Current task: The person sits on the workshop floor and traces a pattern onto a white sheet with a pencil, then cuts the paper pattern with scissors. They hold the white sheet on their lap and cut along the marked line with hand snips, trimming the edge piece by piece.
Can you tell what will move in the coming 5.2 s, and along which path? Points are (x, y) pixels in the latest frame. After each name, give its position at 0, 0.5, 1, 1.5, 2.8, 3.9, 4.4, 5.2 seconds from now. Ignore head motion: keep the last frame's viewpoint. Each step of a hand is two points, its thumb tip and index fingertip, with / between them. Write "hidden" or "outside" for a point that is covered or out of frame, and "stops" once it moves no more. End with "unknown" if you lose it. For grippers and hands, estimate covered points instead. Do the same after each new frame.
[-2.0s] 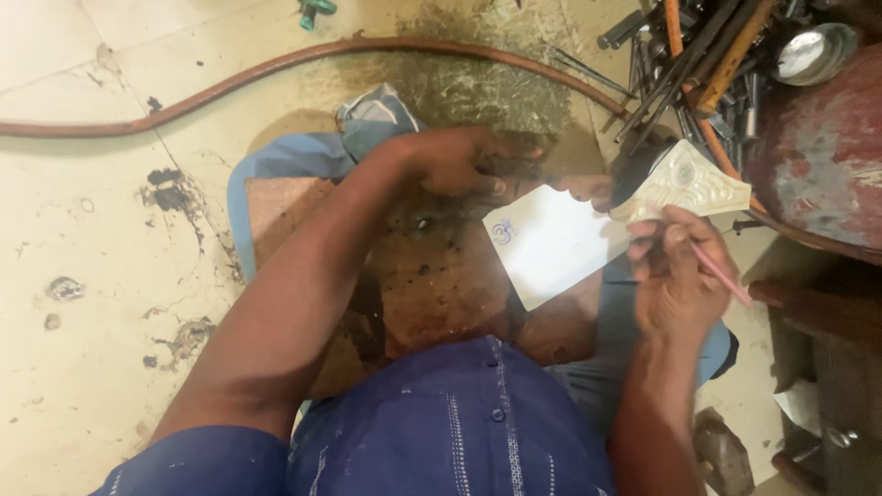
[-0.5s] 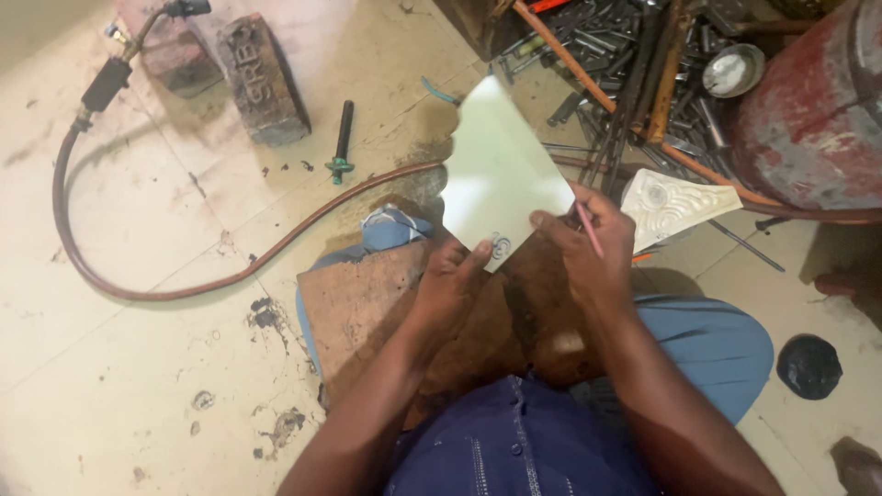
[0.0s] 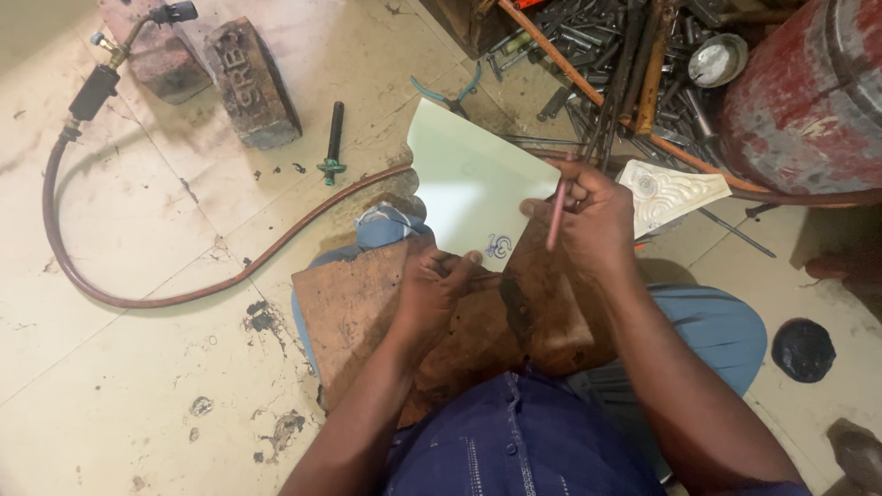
white sheet with scalloped edge: (475, 183) (443, 202) (517, 245) (475, 304) (429, 291) (246, 196) (234, 170) (194, 172)
pink pencil: (558, 209) (519, 259) (585, 288) (522, 368) (457, 361) (360, 353) (485, 330) (417, 246)
left hand: (477, 250)/(487, 246) (410, 278)/(419, 274) (449, 275)/(458, 258) (405, 271)/(409, 255) (345, 260)/(354, 245) (238, 277)/(216, 253) (229, 252)/(229, 245) (237, 236)/(239, 227)
right hand: (528, 202)/(542, 168) (486, 241)/(505, 239) (554, 273)/(562, 254) (473, 352)/(481, 333) (412, 337)/(425, 317) (336, 391)/(352, 290) (459, 317)/(467, 282) (416, 204)/(399, 188)

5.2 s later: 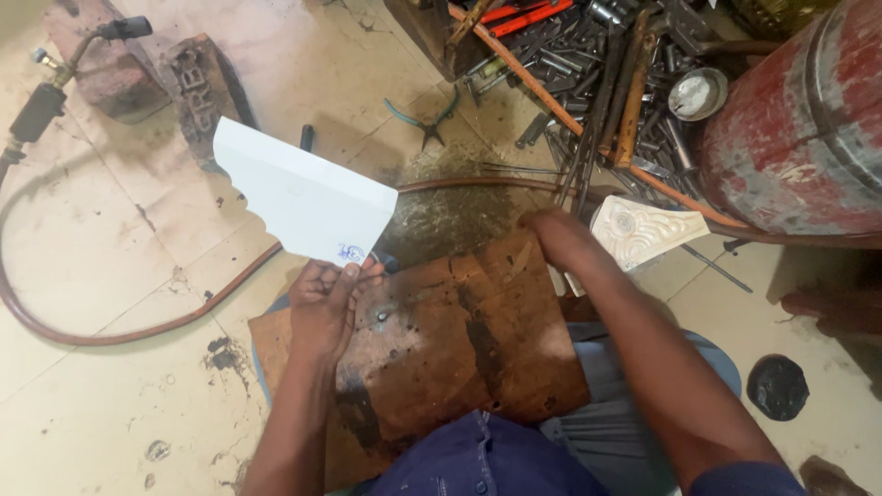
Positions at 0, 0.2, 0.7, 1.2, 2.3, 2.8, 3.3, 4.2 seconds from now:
white sheet with scalloped edge: (306, 196) (337, 216) (367, 276) (358, 259) (384, 257) (395, 305) (415, 306) (364, 279)
pink pencil: (541, 279) (521, 259) (478, 216) (478, 216) (478, 216) (478, 216) (478, 216) hidden
orange-handled shears: (531, 15) (531, 15) (531, 15) (569, 43) (622, 107) (636, 113) stops
teal-handled scissors: hidden hidden hidden outside outside outside outside (460, 379)
left hand: (354, 267)/(355, 258) (365, 277)/(360, 288) (341, 284)/(339, 270) (333, 271)/(332, 259) (354, 292)/(354, 286) (364, 302)/(363, 296) (373, 292)/(374, 286) (319, 325)/(328, 321)
right hand: (531, 231)/(510, 213) (500, 230)/(489, 218) outside outside (589, 91)/(614, 71) outside outside (483, 413)/(467, 395)

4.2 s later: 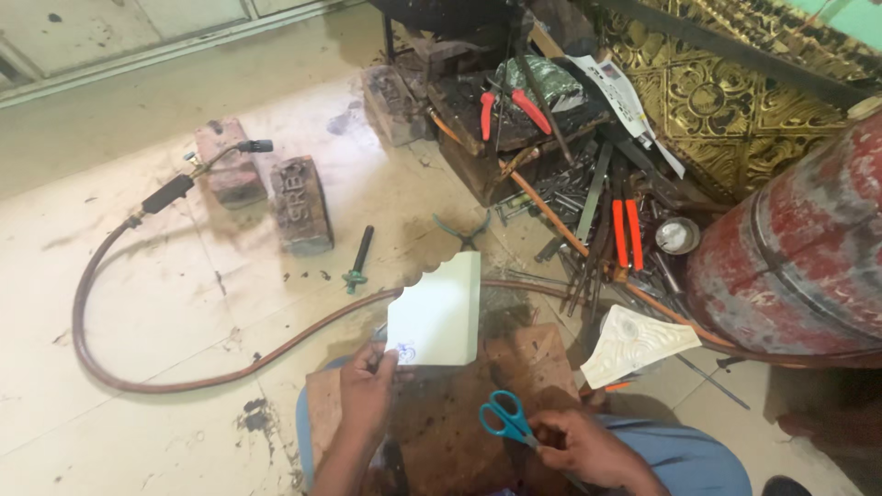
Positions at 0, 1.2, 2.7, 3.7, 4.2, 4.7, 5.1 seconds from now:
white sheet with scalloped edge: (438, 316) (439, 360) (536, 300) (556, 339) (561, 347) (560, 346) (566, 349)
teal-handled scissors: (513, 422) (645, 476) outside outside outside outside outside
left hand: (395, 351)/(402, 350) (407, 398)/(401, 371) (511, 365)/(497, 337) (549, 418)/(525, 368) (557, 428)/(530, 379) stops
right hand: (536, 454)/(519, 437) (617, 439)/(614, 434) outside outside outside outside outside

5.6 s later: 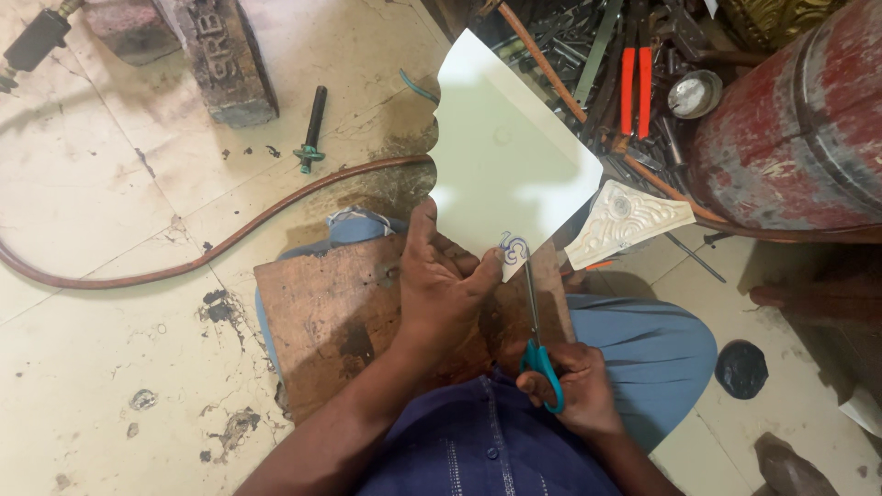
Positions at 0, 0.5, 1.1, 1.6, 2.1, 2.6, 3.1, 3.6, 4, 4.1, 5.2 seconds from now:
white sheet with scalloped edge: (507, 157) (480, 149) (342, 181) (409, 181) (383, 144) (292, 76) (345, 93) (359, 136) (371, 133) (372, 120) (401, 95)
teal-handled scissors: (536, 349) (532, 368) (719, 366) (679, 314) (690, 317) stops
left hand: (498, 252)/(459, 196) (477, 244)/(429, 191) (354, 253)/(303, 212) (378, 242)/(366, 222) (359, 205)/(327, 175) (276, 134)/(248, 118) (332, 151)/(309, 136) (341, 177)/(321, 168) (350, 179)/(336, 169) (352, 158)/(340, 148) (374, 164)/(363, 135)
right hand: (515, 382)/(513, 359) (513, 404)/(513, 365) (719, 375)/(741, 361) (675, 361)/(686, 357) (653, 345)/(668, 332) (688, 311)/(682, 308) (649, 131)/(651, 132) outside outside outside (599, 290)/(592, 280)

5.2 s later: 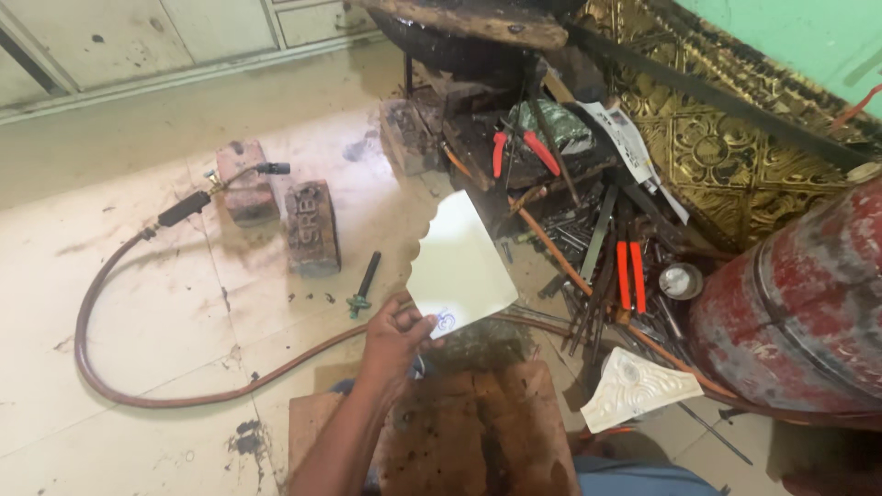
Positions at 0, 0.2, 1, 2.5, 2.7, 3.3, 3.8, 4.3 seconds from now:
white sheet with scalloped edge: (460, 266) (466, 262) (515, 290) (566, 342) (566, 344) (564, 345) (559, 348) (553, 344)
black metal hand snips: hidden hidden (543, 435) (557, 445) (555, 444) (550, 447) (541, 452) (534, 452)
left hand: (434, 315)/(426, 292) (450, 320)/(443, 296) (465, 335)/(473, 317) (509, 359)/(521, 347) (514, 360)/(526, 344) (514, 364)/(524, 352) (507, 371)/(522, 362) (503, 369)/(518, 362)
right hand: (635, 454)/(626, 444) (622, 460)/(613, 445) (559, 489)/(549, 474) (571, 486)/(556, 473) (571, 487)/(555, 461) (564, 492)/(544, 459) outside/(538, 469) outside/(532, 468)

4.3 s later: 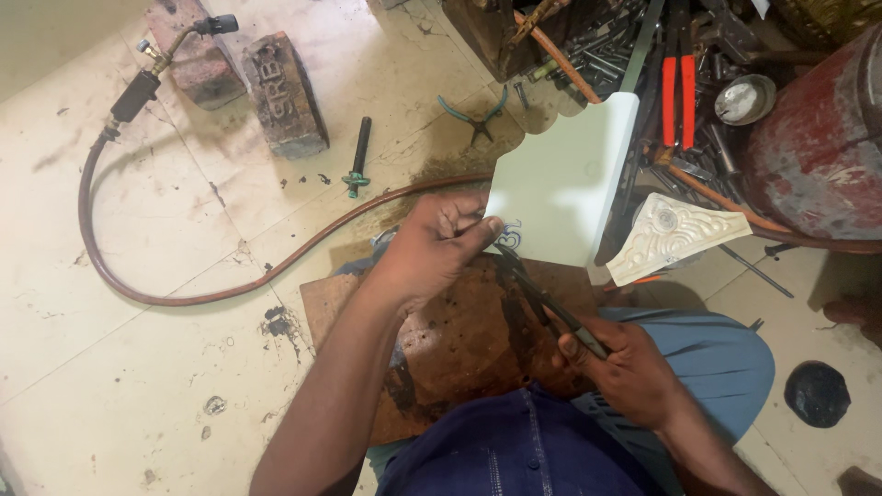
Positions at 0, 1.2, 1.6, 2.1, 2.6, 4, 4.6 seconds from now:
white sheet with scalloped edge: (562, 183) (558, 176) (557, 175) (558, 172) (556, 163) (550, 142) (540, 144)
black metal hand snips: (546, 300) (537, 299) (539, 303) (539, 308) (540, 312) (549, 315) (555, 319)
left hand: (503, 221)/(522, 210) (497, 222)/(517, 210) (499, 224)/(501, 192) (500, 220)/(516, 209) (500, 220)/(515, 206) (514, 225)/(522, 214) (519, 229)/(528, 219)
right hand: (559, 340)/(545, 315) (550, 340)/(535, 314) (555, 345)/(546, 337) (550, 349)/(543, 348) (547, 351)/(531, 328) (554, 353)/(533, 338) (559, 353)/(540, 321)

